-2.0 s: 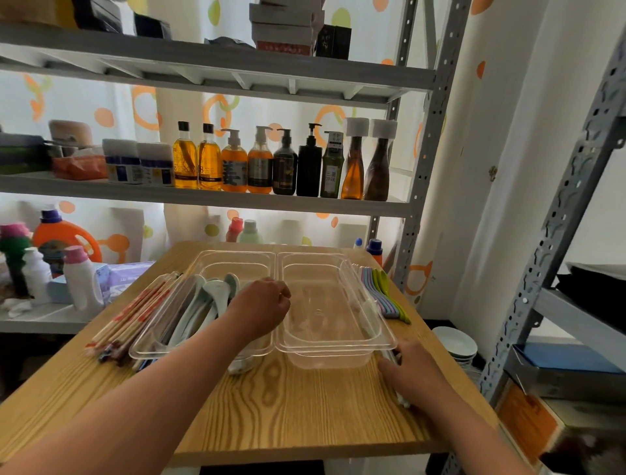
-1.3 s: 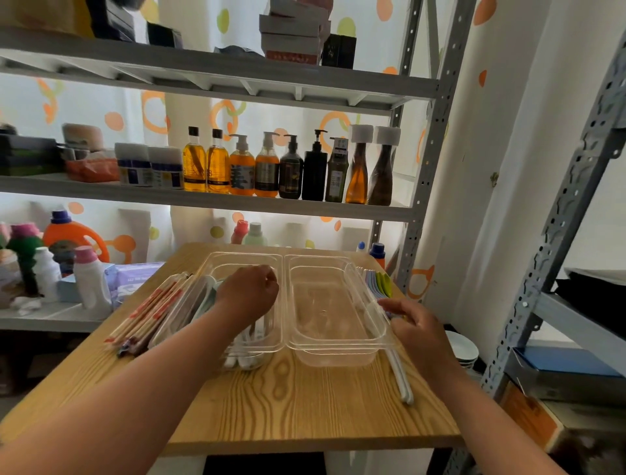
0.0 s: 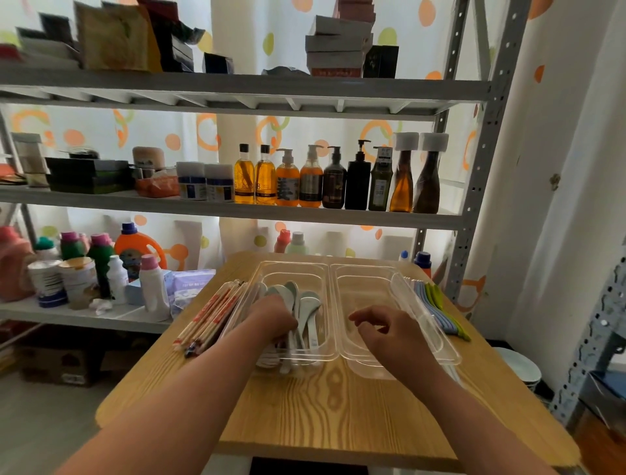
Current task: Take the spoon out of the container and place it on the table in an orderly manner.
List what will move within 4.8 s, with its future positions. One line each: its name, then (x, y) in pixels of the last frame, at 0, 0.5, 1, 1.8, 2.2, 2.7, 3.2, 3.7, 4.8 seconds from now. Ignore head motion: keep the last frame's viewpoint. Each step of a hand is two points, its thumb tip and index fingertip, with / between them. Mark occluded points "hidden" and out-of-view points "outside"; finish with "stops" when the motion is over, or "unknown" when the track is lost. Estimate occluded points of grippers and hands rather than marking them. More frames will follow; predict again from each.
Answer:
pale plastic spoon: (291, 311) (309, 289) (370, 275) (475, 359) (460, 365) (457, 377) (456, 375) (460, 368) (464, 368)
left hand: (291, 320)/(281, 317) (313, 300)/(314, 305) (370, 279)/(376, 281) (350, 314)/(343, 292) stops
right hand: (359, 321)/(347, 315) (353, 312)/(344, 302) (368, 291)/(371, 267) (473, 362)/(472, 346) (460, 362)/(458, 351) (454, 361)/(451, 350) (442, 374)/(448, 350) (448, 363)/(453, 341) (458, 369)/(453, 352)

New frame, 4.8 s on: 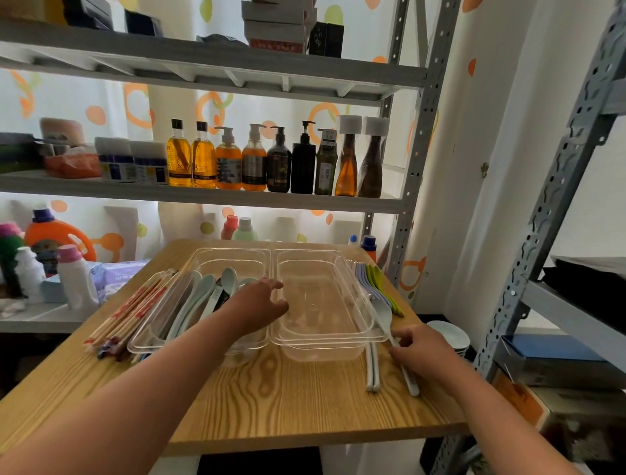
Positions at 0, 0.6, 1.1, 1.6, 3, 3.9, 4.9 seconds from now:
pale plastic spoon: (394, 343) (381, 347) (380, 348) (386, 352) stops
pale plastic spoon: hidden hidden hidden hidden (246, 259) (408, 320) (392, 350)
left hand: (288, 302)/(283, 280) (288, 301)/(283, 281) (288, 300)/(283, 279) (283, 277)/(274, 271) (254, 271)/(250, 287) (312, 277)/(317, 280) (287, 280)/(288, 275)
right hand: (388, 345)/(385, 329) (373, 335)/(370, 331) (365, 353)/(367, 328) (387, 337)/(378, 301) (298, 287)/(285, 279) (403, 313)/(399, 325) (381, 333)/(382, 327)

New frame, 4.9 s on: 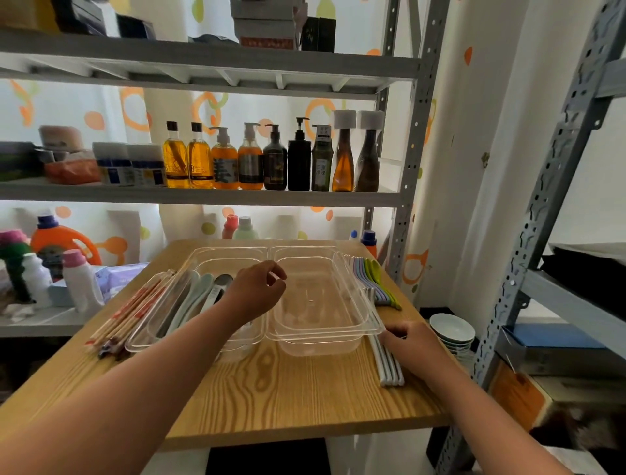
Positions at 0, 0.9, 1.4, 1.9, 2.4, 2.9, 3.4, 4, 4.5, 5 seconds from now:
pale plastic spoon: hidden (231, 318) (231, 318) (230, 315) (231, 255) (289, 257) (362, 284) (397, 326) (395, 334) (393, 337)
left hand: (282, 276)/(284, 272) (240, 280)/(237, 281) (226, 301)/(212, 307) (241, 320)/(226, 307) (240, 264)/(234, 277) (296, 265)/(297, 275) (317, 270)/(317, 274) (231, 309)/(229, 310) stops
right hand: (377, 326)/(379, 320) (380, 302)/(361, 289) (282, 293)/(265, 289) (270, 291)/(252, 290) (266, 277)/(257, 270) (284, 275)/(294, 245) (356, 288)/(355, 272) (393, 328)/(394, 320) (390, 331)/(391, 324) (381, 330)/(392, 312)

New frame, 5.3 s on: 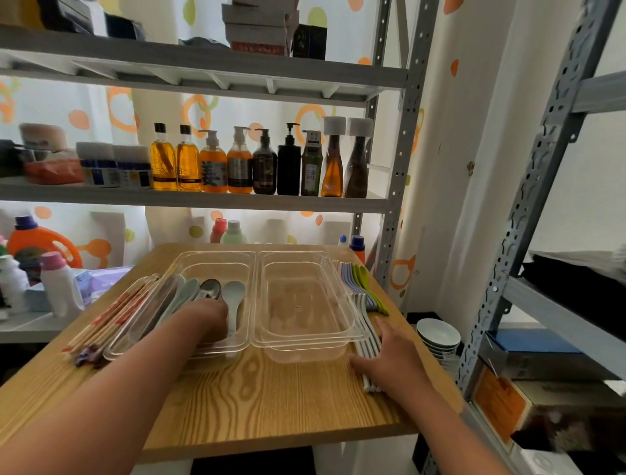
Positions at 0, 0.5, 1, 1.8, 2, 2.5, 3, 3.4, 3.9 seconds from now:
pale plastic spoon: (233, 309) (231, 308) (220, 290) (312, 277) (329, 278) (380, 290) (393, 333) (385, 339) (385, 344)
left hand: (222, 317)/(221, 309) (240, 313)/(223, 321) (231, 296)/(217, 298) (321, 285)/(306, 281) (331, 293)/(320, 284) (295, 260)/(291, 264) (232, 317)/(227, 313) (231, 318)/(224, 307) (233, 314)/(225, 306)
right hand: (344, 349)/(370, 311) (372, 339)/(367, 298) (341, 320)/(328, 289) (321, 275)/(313, 275) (323, 278)/(332, 269) (377, 288)/(367, 281) (390, 334)/(391, 328) (381, 334)/(384, 332) (380, 336)/(379, 330)

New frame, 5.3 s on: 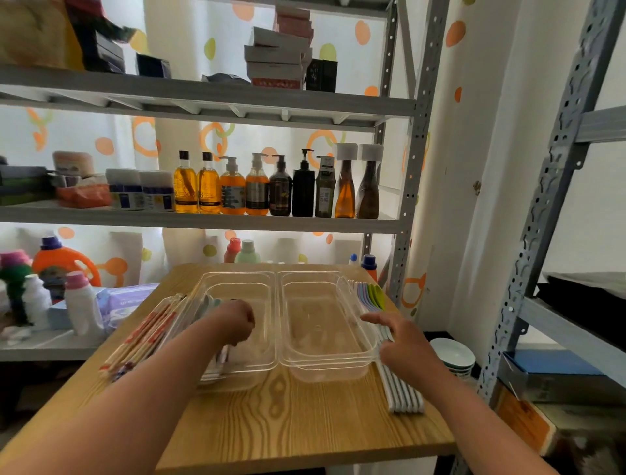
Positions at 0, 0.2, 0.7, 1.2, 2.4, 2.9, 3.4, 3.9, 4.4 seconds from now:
pale plastic spoon: hidden hidden (211, 332) (234, 305) (392, 315) (418, 353) (406, 360) stops
left hand: (248, 325)/(250, 324) (215, 315)/(218, 310) (220, 353)/(210, 330) (228, 308)/(229, 308) (255, 328)/(258, 316) (259, 341)/(259, 335) (254, 346)/(259, 336) (256, 346)/(260, 334) (255, 343)/(265, 323)
right hand: (383, 346)/(357, 313) (338, 338)/(311, 316) (300, 340)/(270, 330) (300, 337)/(277, 323) (387, 312)/(387, 321) (409, 342)/(411, 350) (397, 346)/(401, 351) (368, 354)/(397, 346) (370, 354)/(396, 316)

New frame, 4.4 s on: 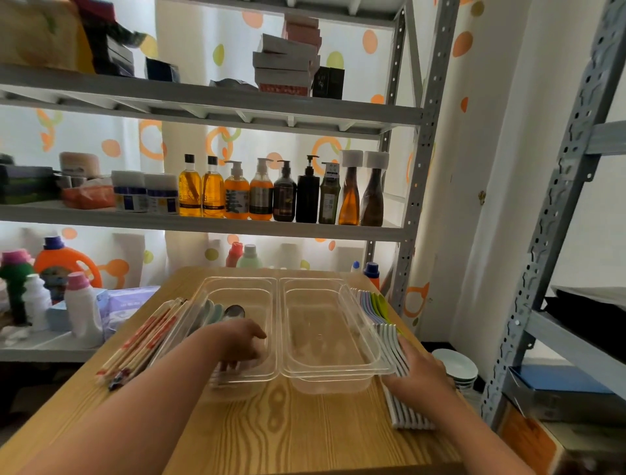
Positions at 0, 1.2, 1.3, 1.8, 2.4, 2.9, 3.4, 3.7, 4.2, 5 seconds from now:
pale plastic spoon: (212, 318) (204, 324) (207, 319) (307, 297) (430, 313) (427, 372) (414, 373) (414, 375) (412, 374) (407, 371)
left hand: (256, 351)/(267, 331) (195, 314)/(187, 306) (200, 305)/(193, 302) (302, 290)/(309, 308) (260, 292)/(268, 300) (252, 340)/(255, 341) (259, 345)/(254, 348) (258, 345)/(257, 343) (217, 309)/(210, 312) (209, 325)/(208, 314)
right hand: (374, 366)/(401, 327) (322, 341)/(298, 328) (316, 340)/(294, 327) (315, 293)/(310, 291) (425, 302)/(422, 320) (417, 357)/(415, 361) (410, 358)/(409, 354) (412, 354)/(412, 352) (343, 322)/(335, 312) (281, 344)/(267, 341)

